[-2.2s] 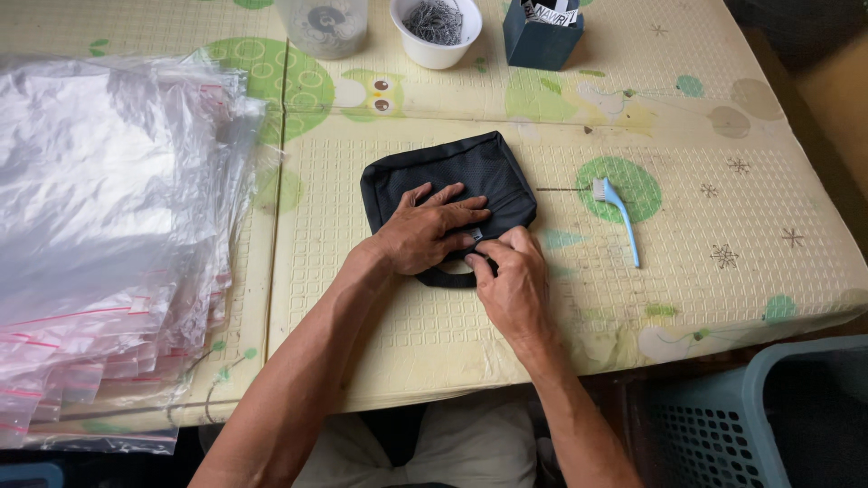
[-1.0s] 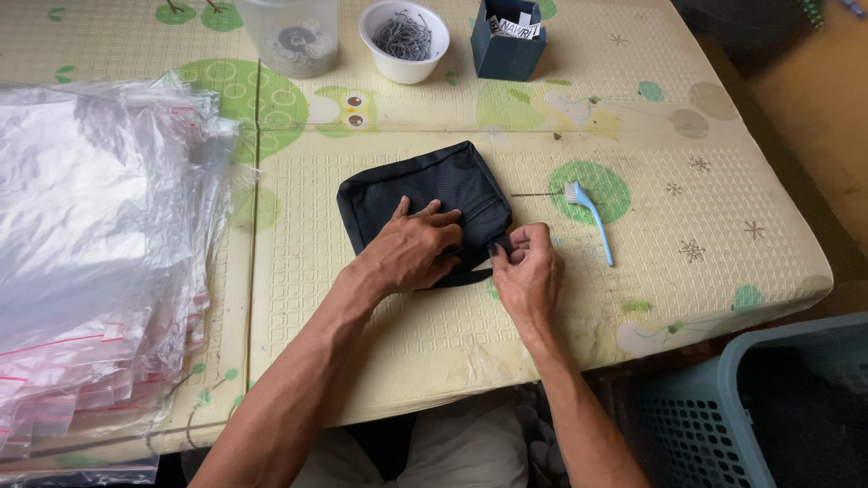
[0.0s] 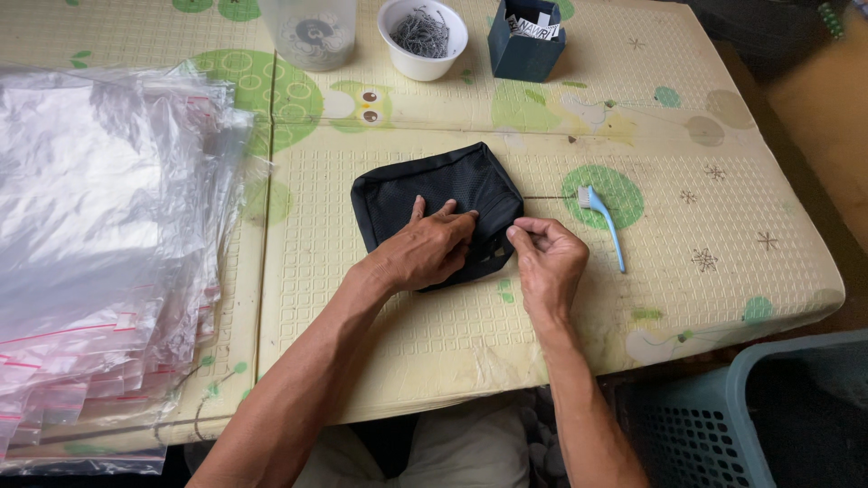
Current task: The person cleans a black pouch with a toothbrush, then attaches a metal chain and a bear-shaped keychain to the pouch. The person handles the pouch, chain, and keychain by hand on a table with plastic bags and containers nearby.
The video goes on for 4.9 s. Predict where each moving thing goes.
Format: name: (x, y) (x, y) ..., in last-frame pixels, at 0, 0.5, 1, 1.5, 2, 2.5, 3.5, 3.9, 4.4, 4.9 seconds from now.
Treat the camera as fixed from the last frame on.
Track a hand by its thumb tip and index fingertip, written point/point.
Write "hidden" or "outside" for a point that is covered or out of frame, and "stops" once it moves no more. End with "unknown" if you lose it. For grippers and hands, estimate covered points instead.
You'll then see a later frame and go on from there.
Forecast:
left hand: (464, 255)/(466, 244) (461, 260)/(462, 250) (462, 258)/(463, 252) (461, 258)/(461, 254) (461, 256)/(461, 251) (464, 256)/(465, 250) (468, 261)/(468, 254) (461, 256)/(461, 256) stops
right hand: (509, 231)/(518, 222) (505, 221)/(523, 206) (502, 223)/(522, 220) (507, 220)/(521, 200) (504, 233)/(509, 231) (508, 233)/(522, 232) (507, 231)/(514, 233) (507, 234)/(514, 233) (505, 232)/(512, 231) (502, 226)/(518, 199)

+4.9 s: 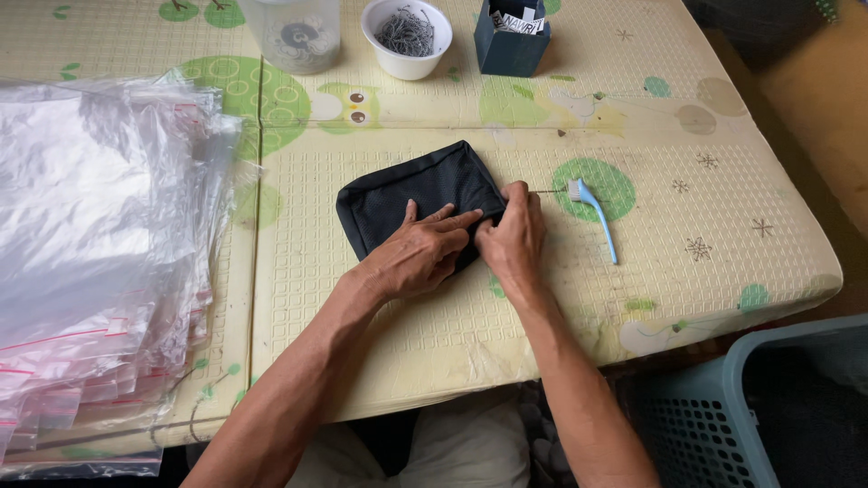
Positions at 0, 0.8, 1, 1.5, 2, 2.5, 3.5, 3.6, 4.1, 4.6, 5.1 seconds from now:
black fabric pouch: (420, 209) (423, 209) (423, 210) (424, 209) (426, 209) (424, 214) (421, 212) (422, 213) (408, 217) (403, 211) (406, 210)
left hand: (450, 261)/(452, 258) (459, 257)/(457, 246) (456, 249)/(448, 236) (459, 254)/(458, 242) (456, 258)/(456, 249) (453, 262)/(452, 257) (413, 224)/(385, 181) (412, 223)/(380, 185) (340, 176)/(354, 162) (331, 166)/(343, 159) (334, 168)/(347, 160)
right hand: (491, 221)/(506, 194) (481, 230)/(495, 235) (475, 249)/(492, 244) (497, 225)/(504, 230) (506, 218)/(515, 215) (514, 221)/(520, 211) (444, 236)/(461, 205) (445, 237)/(460, 207) (439, 41)/(436, 47) (419, 31)/(406, 18) outside

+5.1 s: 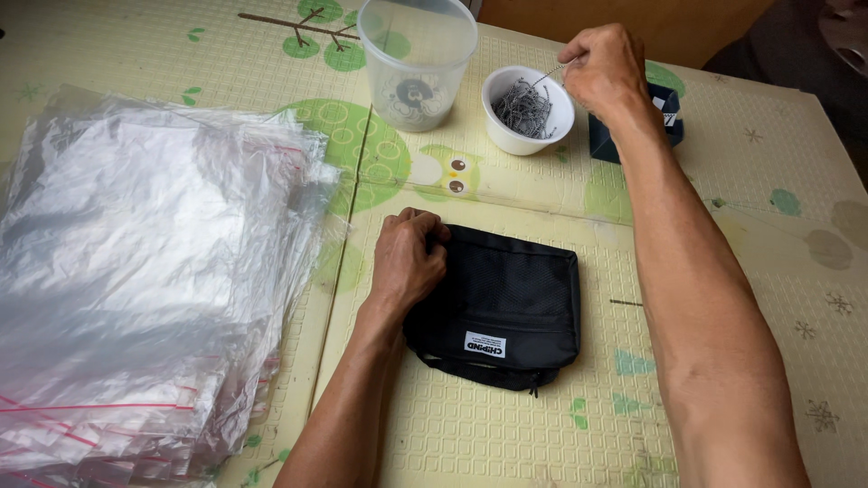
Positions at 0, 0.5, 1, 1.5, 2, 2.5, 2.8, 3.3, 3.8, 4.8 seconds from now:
small metal chain: (548, 75) (565, 194) (503, 263) (492, 270) (496, 269) (501, 283) (497, 276) (497, 277) (506, 279) (498, 264)
left hand: (430, 249)/(444, 243) (471, 222)/(460, 217) (497, 264)/(489, 251) (501, 238)/(502, 227) (504, 237)/(502, 228) (511, 265)/(492, 234) (499, 256)/(483, 232) (497, 251)/(480, 233) (496, 255)/(487, 236) (493, 247)/(475, 229)
right hand: (574, 77)/(560, 64) (567, 180)/(561, 179) (510, 268)/(507, 256) (489, 278)/(489, 265) (486, 277)/(484, 278) (494, 288)/(493, 291) (493, 289)/(490, 288) (494, 289)/(490, 285) stops

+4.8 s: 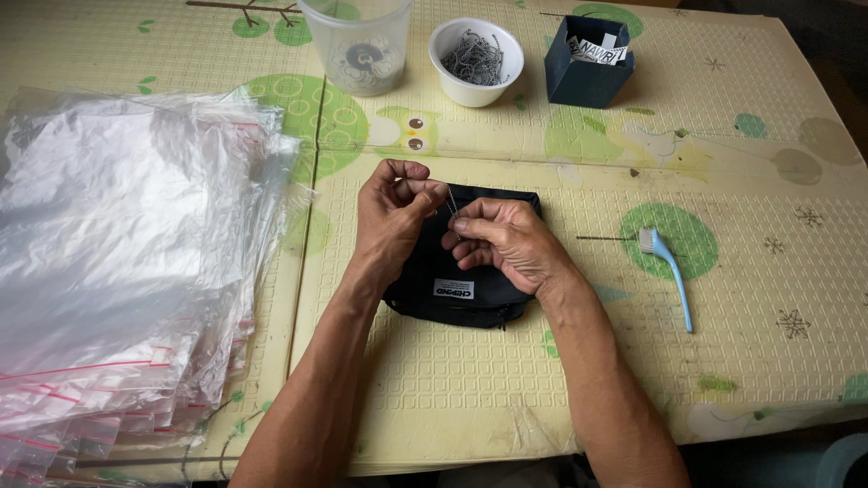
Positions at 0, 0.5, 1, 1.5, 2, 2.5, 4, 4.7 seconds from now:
black fabric pouch: (460, 253) (460, 253) (460, 253) (460, 253) (460, 253) (437, 228) (430, 225) (430, 226)
small metal chain: (452, 205) (447, 205) (449, 209) (456, 202) (461, 198) (478, 188) (489, 265) (476, 265)
left hand: (443, 187)/(425, 174) (438, 184)/(426, 176) (442, 181)/(431, 175) (456, 194)/(448, 188) (437, 179)/(420, 176) (381, 182)/(357, 159) (459, 257)/(469, 264) (466, 253)/(468, 262)
right hand: (454, 224)/(451, 226) (451, 226)/(451, 224) (474, 184)/(467, 174) (457, 205)/(456, 191) (468, 193)/(463, 202) (486, 184)/(483, 194) (495, 263)/(491, 268) (484, 264)/(481, 270)

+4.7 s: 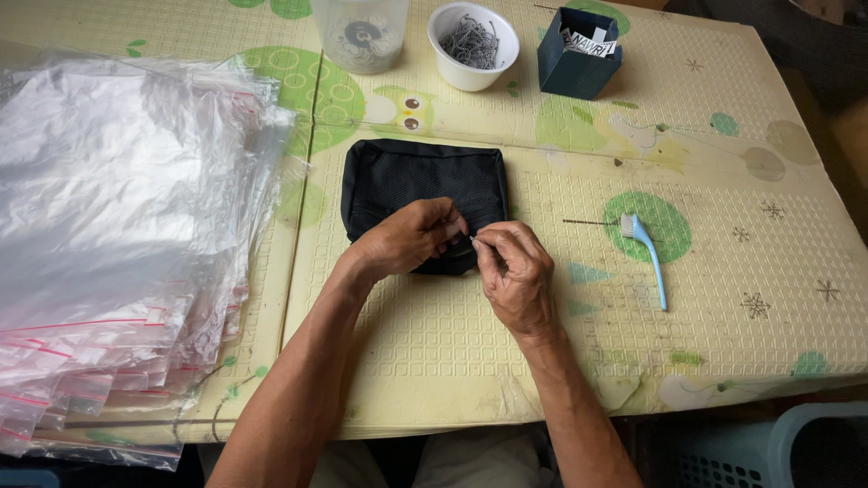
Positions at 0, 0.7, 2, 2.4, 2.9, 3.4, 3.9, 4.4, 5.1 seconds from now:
small metal chain: (472, 237) (466, 239) (469, 238) (476, 233) (478, 233) (479, 233) (490, 230) stops
left hand: (460, 229)/(462, 238) (460, 229)/(462, 239) (459, 237)/(466, 241) (468, 233)/(473, 224) (474, 230)/(468, 216) (485, 266)/(473, 246) (477, 261)/(487, 255) (469, 259)/(474, 254) (464, 264)/(466, 256)
right hand: (479, 236)/(476, 242) (474, 240)/(471, 249) (478, 236)/(472, 240) (482, 232)/(477, 237) (483, 230)/(478, 236) (489, 232)/(484, 236) (498, 229)/(493, 232) stops

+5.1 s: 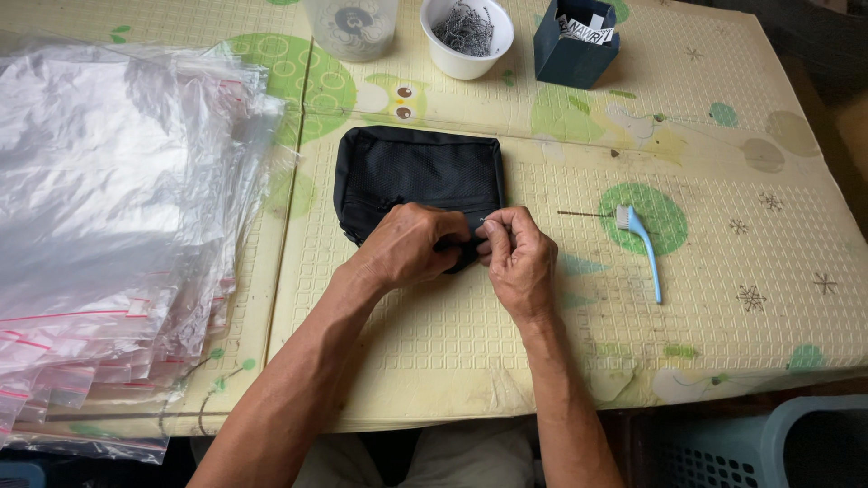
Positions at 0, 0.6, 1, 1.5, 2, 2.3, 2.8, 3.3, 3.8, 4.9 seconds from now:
small metal chain: (481, 221) (474, 228) (469, 231) (466, 231) (464, 225) (462, 230) stops
left hand: (455, 255)/(457, 247) (454, 221)/(460, 189) (455, 215)/(461, 191) (456, 215)/(463, 186) (457, 213)/(461, 186) (458, 216)/(465, 193) (453, 229)/(464, 205) stops
right hand: (493, 218)/(489, 227) (483, 226)/(479, 234) (475, 227)/(473, 234) (471, 229)/(470, 232) (470, 229)/(467, 233) (467, 228)/(465, 234) stops

